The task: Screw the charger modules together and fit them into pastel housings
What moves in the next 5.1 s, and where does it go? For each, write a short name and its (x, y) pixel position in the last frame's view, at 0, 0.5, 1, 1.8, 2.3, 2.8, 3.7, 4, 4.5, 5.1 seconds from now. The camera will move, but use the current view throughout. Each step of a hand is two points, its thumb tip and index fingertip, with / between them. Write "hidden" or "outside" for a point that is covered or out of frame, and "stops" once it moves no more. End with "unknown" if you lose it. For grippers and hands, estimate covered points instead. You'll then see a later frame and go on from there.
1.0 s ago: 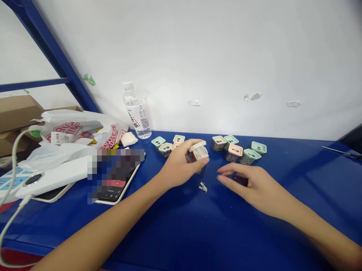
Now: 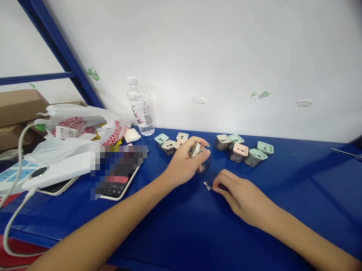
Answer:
cream sharpener lid with clear module: (197, 151) (199, 155) (205, 156) (206, 158) (213, 161) (220, 168) (208, 162) stops
red and clear handled screwdriver: (225, 188) (230, 183) (221, 187) (238, 176) (253, 166) (246, 174) hidden hidden hidden hidden
small metal blade: (206, 184) (206, 184) (207, 184) (209, 184) (228, 166) (224, 171) hidden hidden hidden hidden
small metal blade: (208, 187) (208, 187) (208, 187) (208, 187) (208, 187) (208, 187) (212, 194) (212, 192) hidden hidden
left hand: (212, 151)/(208, 148) (216, 155)/(211, 158) (207, 144)/(213, 146) (208, 148)/(213, 150) (213, 154)/(218, 152) (220, 157)/(226, 153) (206, 153)/(214, 152) stops
right hand: (221, 186)/(216, 193) (219, 180)/(212, 183) (211, 187)/(206, 187) (222, 185)/(210, 188) (232, 162)/(235, 170) (226, 169)/(232, 179) (222, 193)/(212, 196) (226, 191)/(215, 194) (218, 190)/(213, 192) (233, 192)/(213, 190)

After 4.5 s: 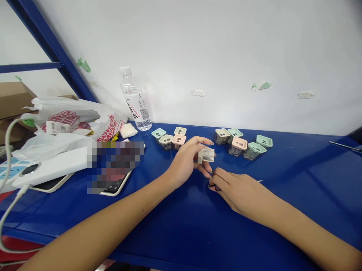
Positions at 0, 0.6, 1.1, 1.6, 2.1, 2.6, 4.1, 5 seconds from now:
cream sharpener lid with clear module: (206, 156) (206, 156) (205, 154) (216, 163) (217, 162) (216, 161) (214, 167) (214, 168)
red and clear handled screwdriver: hidden hidden (232, 178) (238, 171) (245, 163) (252, 156) (271, 148) (268, 146)
left hand: (206, 147)/(212, 145) (206, 147)/(212, 145) (203, 146)/(210, 144) (216, 153)/(223, 153) (219, 152)/(225, 154) (217, 152)/(222, 152) (222, 152)/(222, 166) (220, 151)/(222, 165)
right hand: (216, 184)/(211, 186) (231, 186)/(212, 184) (232, 178)/(220, 181) (230, 157)/(229, 159) (224, 159)/(230, 171) (238, 149)/(230, 158) (303, 128)/(270, 142) (298, 129)/(267, 141)

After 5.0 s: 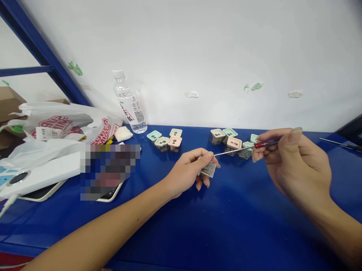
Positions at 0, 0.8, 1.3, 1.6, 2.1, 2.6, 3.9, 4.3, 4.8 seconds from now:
red and clear handled screwdriver: (259, 145) (257, 146) (255, 146) (255, 146) (255, 146) (256, 163) (243, 164) stops
left hand: (215, 152)/(217, 166) (213, 150)/(215, 162) (210, 150)/(211, 159) (209, 149)/(212, 159) (210, 150)/(212, 160) (213, 155)/(216, 165) (211, 158)/(217, 160) stops
right hand: (286, 128)/(259, 140) (277, 134)/(256, 141) (272, 136)/(256, 141) (269, 136)/(254, 140) (270, 137)/(256, 141) (268, 158)/(255, 156) (265, 161)/(241, 154) (242, 168)/(242, 151) (246, 169)/(254, 136)

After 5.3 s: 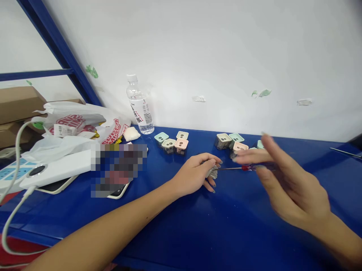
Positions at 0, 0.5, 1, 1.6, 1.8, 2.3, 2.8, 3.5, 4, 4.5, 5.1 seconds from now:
cream sharpener lid with clear module: (213, 172) (214, 173) (214, 172) (213, 171) (212, 171) (202, 158) (203, 159) (208, 177) (211, 178) stops
red and clear handled screwdriver: (246, 168) (248, 166) (246, 165) (245, 164) (245, 164) (243, 167) (232, 171) (262, 156) stops
left hand: (215, 161)/(222, 165) (217, 161)/(223, 165) (217, 159)/(223, 165) (218, 159)/(221, 164) (215, 159)/(221, 164) (203, 148)/(210, 152) (206, 147)/(211, 155) (218, 155)/(218, 172) (218, 154)/(218, 171) (220, 155)/(216, 171) (222, 152)/(219, 171)
right hand: (259, 172)/(268, 137) (265, 166)/(267, 132) (266, 167)/(271, 136) (256, 165)/(259, 135) (253, 163)/(257, 138) (249, 160)/(244, 145) (237, 167)/(230, 154) (270, 149)/(277, 131) (270, 154)/(280, 134) (270, 151)/(278, 132) (267, 146)/(268, 133)

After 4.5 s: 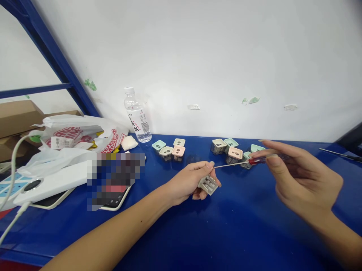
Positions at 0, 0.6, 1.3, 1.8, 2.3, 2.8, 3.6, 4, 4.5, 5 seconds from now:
cream sharpener lid with clear module: (209, 184) (209, 183) (210, 188) (210, 189) (209, 191) (210, 193) (210, 193) (210, 193) (191, 152) (192, 155)
red and clear handled screwdriver: (253, 161) (253, 160) (248, 175) (242, 183) (237, 179) (235, 180) (233, 185) (232, 187) (251, 161) (246, 168)
left hand: (215, 161)/(212, 178) (217, 159)/(215, 177) (220, 162)/(220, 186) (221, 164)/(219, 187) (222, 167)/(218, 188) (223, 170)/(219, 190) (223, 171)/(219, 190) (223, 170)/(219, 190) (196, 155)/(202, 146) (200, 164)/(205, 157)
right hand: (260, 156)/(265, 139) (257, 151)/(258, 140) (254, 171)/(254, 155) (250, 182)/(244, 166) (243, 179)/(236, 151) (244, 179)/(240, 147) (247, 181)/(238, 158) (243, 183)/(239, 166) (259, 155)/(264, 136) (251, 161)/(254, 143)

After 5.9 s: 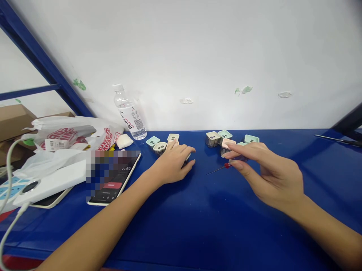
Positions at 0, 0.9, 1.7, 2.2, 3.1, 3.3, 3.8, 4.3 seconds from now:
cream sharpener lid with clear module: (187, 155) (183, 157) hidden hidden (172, 147) stops
red and clear handled screwdriver: (228, 165) (230, 166) (251, 159) hidden hidden hidden hidden hidden
pink sharpener lid: (228, 143) (228, 143) (228, 143) (228, 145) (207, 165) (204, 171) (196, 166) (194, 160)
smoky transparent housing: (225, 151) (225, 151) (225, 151) (226, 153) (219, 169) (216, 173) (220, 171) (223, 164)
clear plastic sharpener module: hidden hidden hidden hidden hidden hidden (210, 173) (202, 173)
left hand: (193, 160)/(195, 156) (194, 171)/(191, 151) (194, 162)/(195, 154) (186, 156)/(187, 134) (213, 179)/(205, 164) (210, 184)/(204, 165) (198, 176)/(197, 164) (195, 158)/(199, 155)
right hand: (233, 160)/(226, 143) (234, 161)/(223, 150) (246, 142)/(237, 133) (224, 153)/(227, 142) (205, 176)/(210, 157) (204, 183)/(209, 172) (211, 180)/(208, 161) (217, 170)/(213, 157)

